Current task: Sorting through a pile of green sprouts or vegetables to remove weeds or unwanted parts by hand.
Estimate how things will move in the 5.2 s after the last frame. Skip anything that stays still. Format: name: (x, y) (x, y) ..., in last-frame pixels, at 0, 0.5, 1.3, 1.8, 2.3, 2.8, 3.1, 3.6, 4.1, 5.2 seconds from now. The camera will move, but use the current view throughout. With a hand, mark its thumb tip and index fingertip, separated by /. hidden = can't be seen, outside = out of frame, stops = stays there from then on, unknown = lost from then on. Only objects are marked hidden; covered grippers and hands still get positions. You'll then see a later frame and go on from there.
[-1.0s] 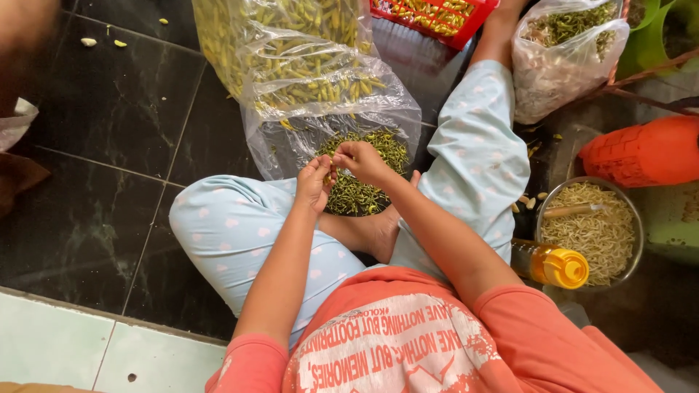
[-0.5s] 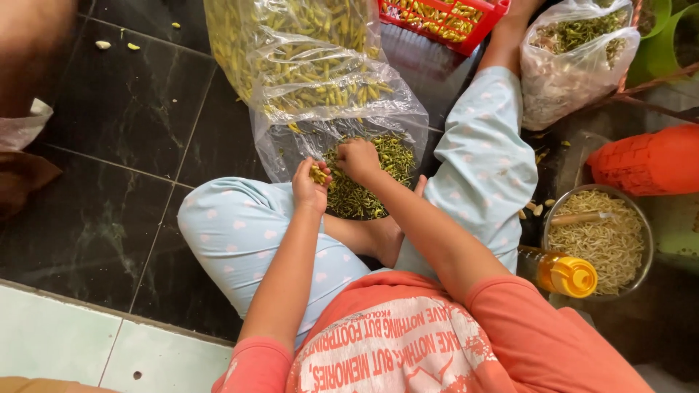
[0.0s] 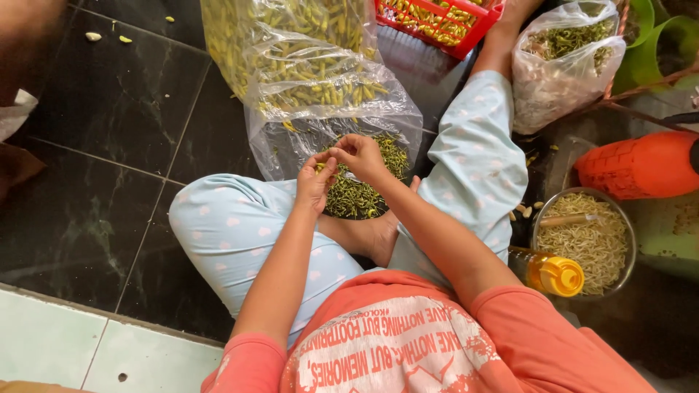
handful of small yellow-green chili peppers: (321, 168) (320, 168) (310, 173) (319, 177) (313, 175) (312, 174) (313, 173) (313, 173) (321, 177) (309, 175)
left hand: (335, 158)/(331, 154) (335, 160)/(333, 162) (295, 154)/(311, 155) (304, 158)/(321, 162) (303, 153)/(314, 160) (296, 152)/(312, 158) (299, 152)/(312, 157) (300, 151)/(311, 157) (308, 157)/(324, 164) (297, 158)/(308, 161)
right hand: (330, 152)/(334, 151) (333, 157)/(338, 162) (339, 176)/(338, 170) (327, 173)/(315, 156) (350, 167)/(344, 167) (343, 187)/(343, 183) (343, 191)/(345, 184) (353, 179)/(348, 171) (330, 168)/(331, 153) (345, 162)/(342, 161)

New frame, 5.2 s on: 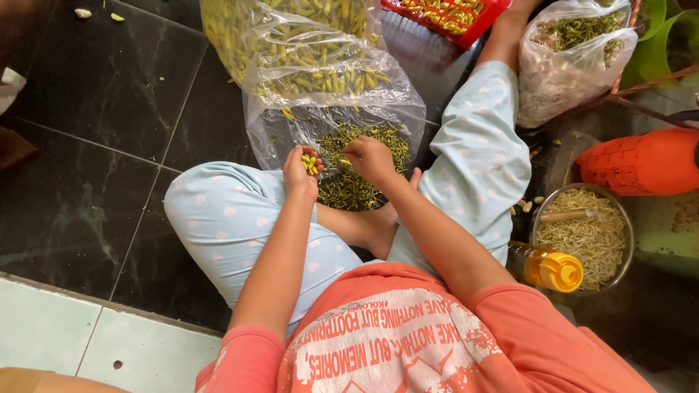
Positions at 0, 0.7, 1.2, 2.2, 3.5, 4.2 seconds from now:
handful of small yellow-green chili peppers: (309, 164) (324, 160) (330, 164) (332, 163) hidden hidden
left hand: (298, 146)/(308, 150) (339, 151)/(335, 148) (348, 159)/(345, 157) (325, 142)/(336, 147) (311, 145)/(328, 150) (355, 158)/(354, 161)
right hand: (347, 152)/(344, 150) (339, 147)/(342, 141) (348, 149)/(351, 153) (354, 135)/(351, 146) (352, 157)/(357, 151) (362, 161)/(363, 172)

